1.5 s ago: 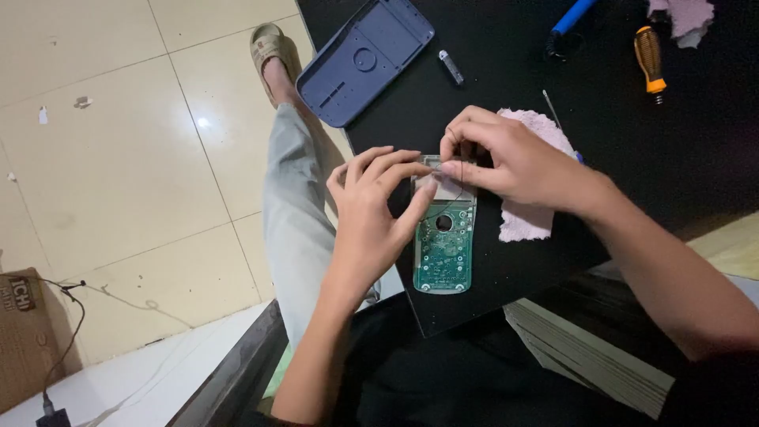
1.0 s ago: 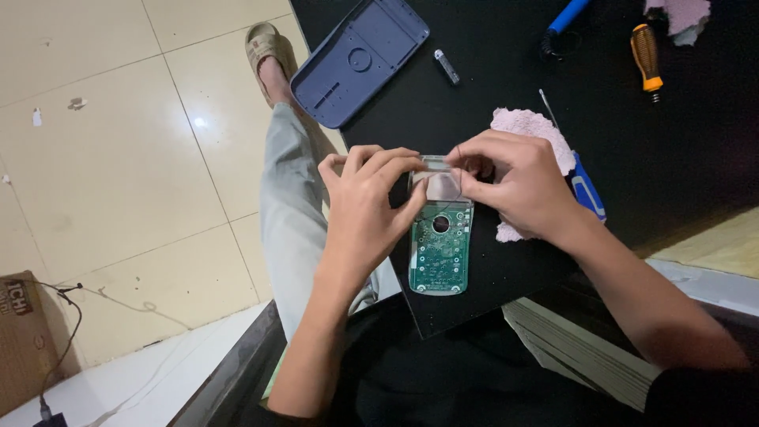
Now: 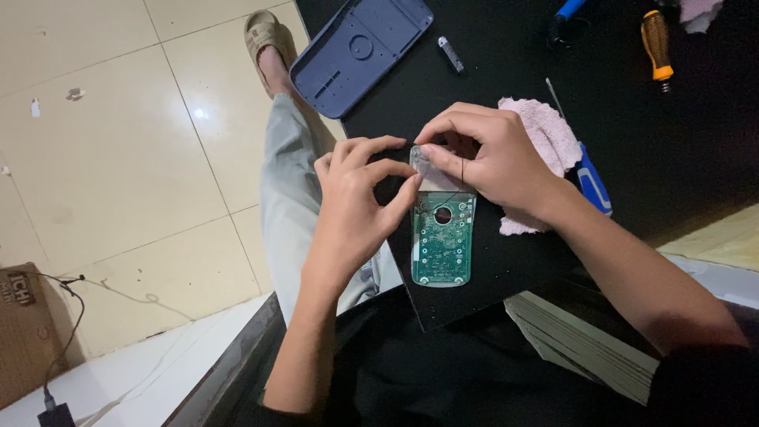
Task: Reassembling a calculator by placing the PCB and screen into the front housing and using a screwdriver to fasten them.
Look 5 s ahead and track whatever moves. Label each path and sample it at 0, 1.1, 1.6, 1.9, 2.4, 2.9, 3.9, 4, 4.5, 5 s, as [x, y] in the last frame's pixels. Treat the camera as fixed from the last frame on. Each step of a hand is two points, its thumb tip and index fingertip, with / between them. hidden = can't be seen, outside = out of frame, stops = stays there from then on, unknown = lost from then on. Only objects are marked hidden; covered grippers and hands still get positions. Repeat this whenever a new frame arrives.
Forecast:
pink cloth: [540, 154] [540, 154] [540, 154] [540, 154] [540, 154] [540, 154] [540, 154] [540, 154] [533, 125] [533, 129]
left hand: [417, 176]/[413, 179] [422, 171]/[435, 144] [434, 161]/[430, 149] [439, 162]/[427, 155] [445, 170]/[440, 169] [451, 164]/[443, 171] [454, 220]/[447, 211] [460, 222]/[456, 201] [437, 172]/[425, 151] [420, 189]/[419, 172]
right hand: [430, 152]/[424, 147] [460, 169]/[464, 158] [477, 162]/[479, 162] [483, 167]/[485, 167] [473, 167]/[476, 165] [450, 158]/[457, 138] [513, 131]/[511, 107] [496, 144]/[494, 119] [444, 169]/[442, 151] [494, 144]/[483, 137]

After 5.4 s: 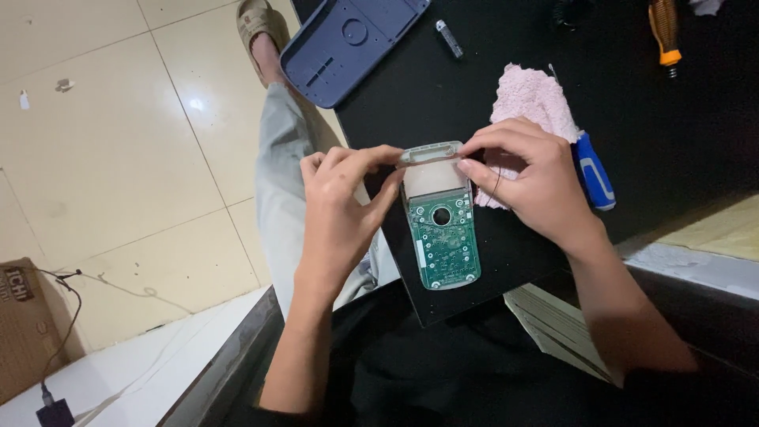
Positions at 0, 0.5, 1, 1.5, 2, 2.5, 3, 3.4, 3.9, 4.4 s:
pink cloth: [529, 121] [529, 121] [529, 121] [529, 121] [529, 121] [526, 111] [516, 110] stops
left hand: [402, 180]/[403, 157] [402, 171]/[405, 149] [399, 175]/[400, 149] [397, 174]/[397, 141] [392, 173]/[402, 149] [396, 174]/[402, 159] [401, 176]/[406, 158] [396, 174]/[394, 158] [399, 173]/[394, 156] [399, 181]/[398, 167]
right hand: [465, 170]/[465, 155] [470, 169]/[467, 153] [466, 167]/[469, 154] [461, 167]/[467, 155] [457, 169]/[464, 155] [452, 177]/[443, 159] [427, 180]/[432, 173] [418, 179]/[423, 174] [413, 180]/[417, 167] [441, 175]/[443, 160]

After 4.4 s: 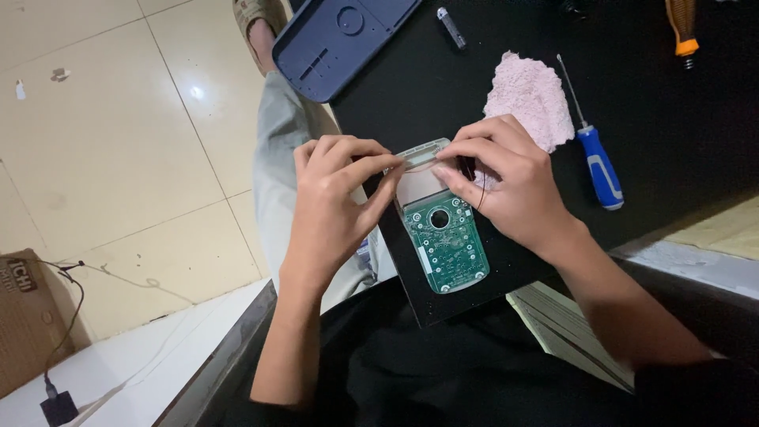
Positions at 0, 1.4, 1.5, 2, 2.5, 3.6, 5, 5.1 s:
pink cloth: [527, 107] [527, 107] [527, 107] [538, 103] [543, 104] [560, 111] stops
left hand: [400, 178]/[399, 163] [393, 184]/[391, 166] [392, 185]/[393, 168] [391, 173]/[389, 158] [394, 172]/[390, 159] [387, 171]/[389, 158] [456, 237]/[410, 160] [453, 241]/[407, 158]
right hand: [444, 172]/[446, 156] [442, 169]/[443, 161] [440, 170]/[443, 159] [445, 167]/[447, 149] [435, 181]/[444, 163] [447, 158]/[455, 148] [463, 180]/[464, 169] [459, 187]/[463, 170]

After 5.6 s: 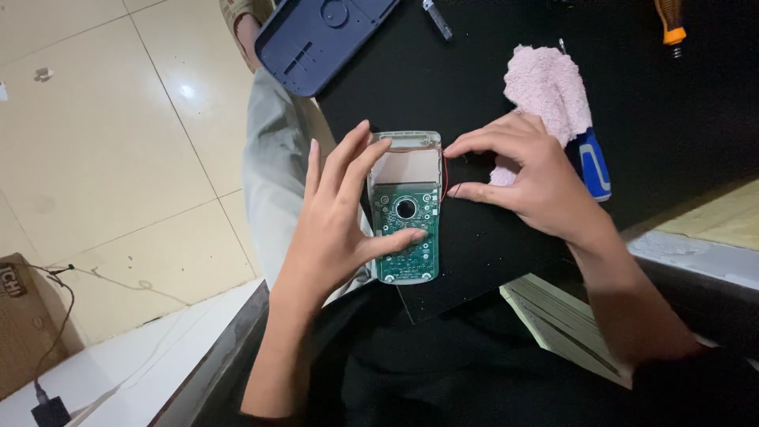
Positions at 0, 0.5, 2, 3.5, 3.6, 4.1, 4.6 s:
calculator front housing with green circuit board and wires: [407, 208] [406, 208] [410, 209] [422, 200] stops
left hand: [423, 235]/[386, 142] [424, 235]/[387, 140] [428, 235]/[393, 142] [440, 220]/[421, 143] [442, 219]/[422, 141] [437, 220]/[422, 146] [435, 218]/[419, 142]
right hand: [452, 200]/[452, 160] [443, 195]/[448, 158] [453, 205]/[454, 171] [485, 188]/[487, 150] [654, 126]/[690, 67] outside outside

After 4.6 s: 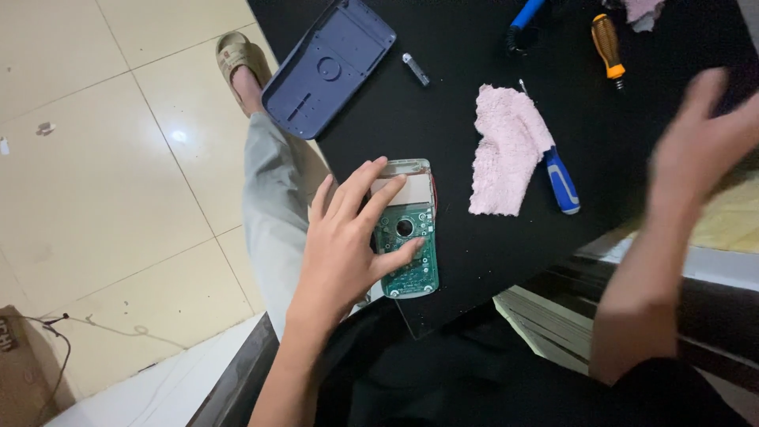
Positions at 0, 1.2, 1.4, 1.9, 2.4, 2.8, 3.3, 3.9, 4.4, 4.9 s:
calculator front housing with green circuit board and wires: [404, 228] [395, 234] [394, 235] [396, 235] [396, 233] [396, 234] [395, 234] [392, 233] stops
left hand: [419, 242]/[400, 176] [412, 252]/[391, 182] [414, 251]/[392, 182] [412, 251]/[393, 180] [413, 250]/[393, 179] [416, 249]/[394, 180] [416, 250]/[399, 190] [413, 250]/[426, 208] [414, 248]/[424, 205] [421, 242]/[422, 202]
right hand: [714, 75]/outside [430, 200]/[428, 180] [430, 201]/[430, 182] [434, 205]/[434, 192] [431, 206]/[433, 189] [429, 209]/[431, 191] [423, 208]/[427, 187] [433, 202]/[426, 186] [427, 203]/[424, 181] [431, 210]/[419, 182]

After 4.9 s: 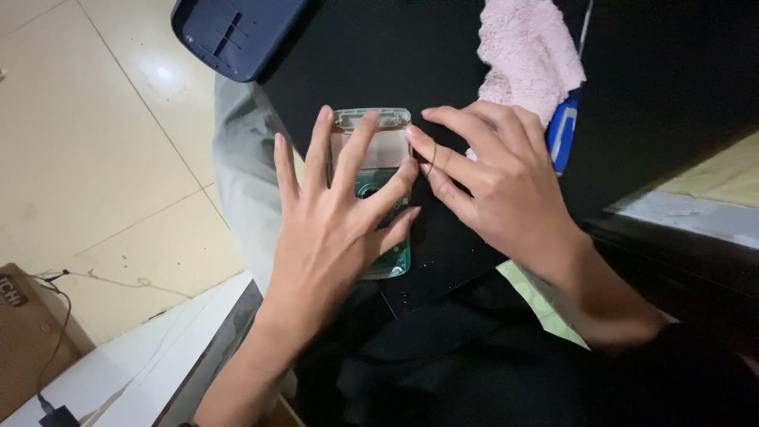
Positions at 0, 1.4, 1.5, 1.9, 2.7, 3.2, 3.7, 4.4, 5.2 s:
blue and gray screwdriver: [566, 115] [636, 173] [647, 201] [554, 211] [538, 217] [538, 208] [526, 208] [517, 194] [480, 194]
left hand: [416, 206]/[415, 157] [414, 216]/[380, 131] [411, 216]/[374, 131] [413, 214]/[367, 123] [413, 210]/[365, 119] [411, 208]/[359, 115] [413, 209]/[358, 115] [420, 212]/[373, 134] [400, 210]/[319, 116]
right hand: [428, 166]/[411, 130] [689, 218]/[630, 164] [693, 208]/[640, 206] [586, 204]/[527, 186] [544, 209]/[504, 197] [544, 194]/[502, 178] [517, 189]/[492, 177] [508, 183]/[486, 160] [475, 196]/[454, 171]

